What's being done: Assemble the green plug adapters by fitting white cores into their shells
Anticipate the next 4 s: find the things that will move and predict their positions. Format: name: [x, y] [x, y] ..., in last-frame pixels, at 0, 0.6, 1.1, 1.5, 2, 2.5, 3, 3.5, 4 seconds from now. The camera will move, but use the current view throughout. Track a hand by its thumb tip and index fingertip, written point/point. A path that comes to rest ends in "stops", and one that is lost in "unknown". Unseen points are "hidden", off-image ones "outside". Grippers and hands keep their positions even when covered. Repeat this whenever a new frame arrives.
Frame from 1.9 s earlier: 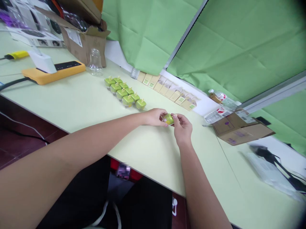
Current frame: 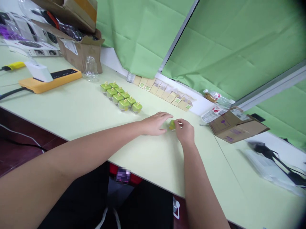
green-topped adapter with clear base: [172, 125] [199, 125] [203, 136] stops
green adapter shell: [137, 107] [149, 113] [158, 118] [163, 118] [168, 119] [163, 123] [162, 124] [162, 125] [161, 126]
clear plastic base: [136, 111] [145, 116] [153, 120] [160, 123] [155, 117] [150, 112] stops
left hand: [166, 130]/[174, 119] [139, 105]/[143, 102] [161, 122]/[167, 114] [158, 128]/[167, 112] [159, 121]/[169, 112] [163, 128]/[173, 123] [165, 129]/[175, 122] [166, 130]/[175, 129] [164, 129]/[171, 127]
right hand: [176, 121]/[174, 122] [205, 126]/[207, 124] [162, 120]/[160, 118] [171, 116]/[170, 118] [166, 119]/[167, 118] [163, 122]/[162, 124] [165, 124]/[165, 125] [165, 126]/[165, 126] [162, 123]/[162, 126]

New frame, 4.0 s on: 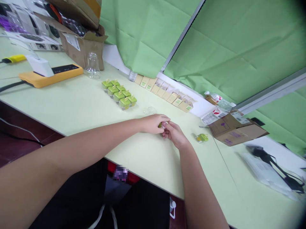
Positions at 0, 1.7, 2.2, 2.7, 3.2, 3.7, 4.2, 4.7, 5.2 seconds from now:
green adapter shell: [161, 125] [158, 117] [159, 120] [159, 120] [160, 121] [162, 122] [164, 125] [165, 125] [161, 125]
white core: [164, 125] [175, 123] [169, 128] stops
left hand: [164, 129]/[171, 127] [159, 120]/[163, 119] [158, 122]/[162, 123] [158, 123]/[162, 123] [158, 124]/[164, 122] [161, 128]/[169, 125] [161, 131]/[167, 128] [162, 129]/[166, 128] [160, 127]/[164, 127]
right hand: [162, 123]/[162, 126] [169, 122]/[170, 126] unknown

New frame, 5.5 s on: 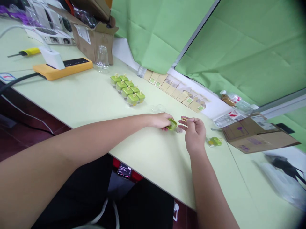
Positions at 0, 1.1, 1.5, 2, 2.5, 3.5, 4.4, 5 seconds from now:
left hand: [169, 126]/[174, 127] [170, 123]/[174, 122] [172, 125]/[175, 124] [178, 128]/[178, 122] [174, 131]/[180, 122] [174, 132]/[179, 126] [172, 134]/[177, 129] [173, 134]/[178, 128]
right hand: [187, 118]/[188, 121] [180, 121]/[180, 120] [175, 124]/[173, 123] [179, 124]/[176, 123] [178, 126]/[174, 123] [176, 127]/[174, 124] [176, 128]/[172, 130] [176, 127]/[173, 125]

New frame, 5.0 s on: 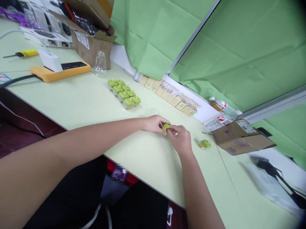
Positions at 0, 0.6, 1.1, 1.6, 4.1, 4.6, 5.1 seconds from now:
green adapter shell: [166, 127] [168, 125] [167, 126] [171, 126] [173, 127] [173, 128] [172, 120]
left hand: [166, 136]/[171, 131] [169, 133]/[173, 127] [167, 134]/[171, 130] [170, 133]/[178, 124] [168, 126]/[166, 128] [168, 126]/[165, 129] [167, 120]/[164, 123]

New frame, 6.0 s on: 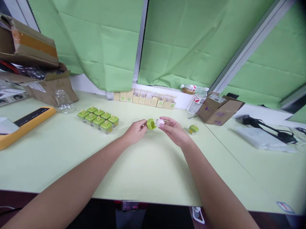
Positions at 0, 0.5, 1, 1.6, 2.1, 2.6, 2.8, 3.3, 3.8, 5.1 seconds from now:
white core: [160, 123] [157, 125] [155, 128] [155, 127] [153, 125] stops
left hand: [147, 127]/[148, 130] [148, 127]/[148, 130] [146, 129]/[147, 132] [152, 126]/[147, 130] [150, 124]/[146, 127] [149, 124]/[144, 127] [148, 122]/[144, 126] [148, 122]/[144, 124] [147, 121]/[143, 124] [148, 118]/[145, 124]
right hand: [161, 125]/[161, 118] [158, 127]/[157, 122] [155, 131]/[154, 124] [155, 128]/[154, 124] [152, 128]/[155, 124] [152, 128]/[153, 122] [150, 131]/[152, 121] [148, 131]/[152, 122] [148, 131]/[151, 123] [151, 129]/[152, 123]

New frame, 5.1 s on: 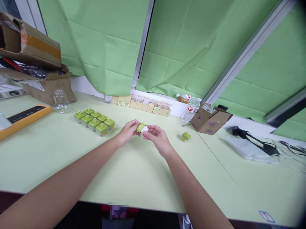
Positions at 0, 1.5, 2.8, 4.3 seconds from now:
green adapter shell: [141, 128] [143, 134] [156, 136] [177, 133]
clear plastic base: hidden [141, 139] [155, 140] [177, 137]
green-topped adapter with clear base: [109, 123] [109, 123] [109, 123] [146, 139]
left hand: [142, 122]/[139, 128] [145, 147]/[148, 133] [137, 131]/[138, 118] [144, 134]/[148, 126]
right hand: [144, 133]/[146, 128] [144, 132]/[143, 131] [158, 132]/[158, 134] [145, 135]/[143, 134]

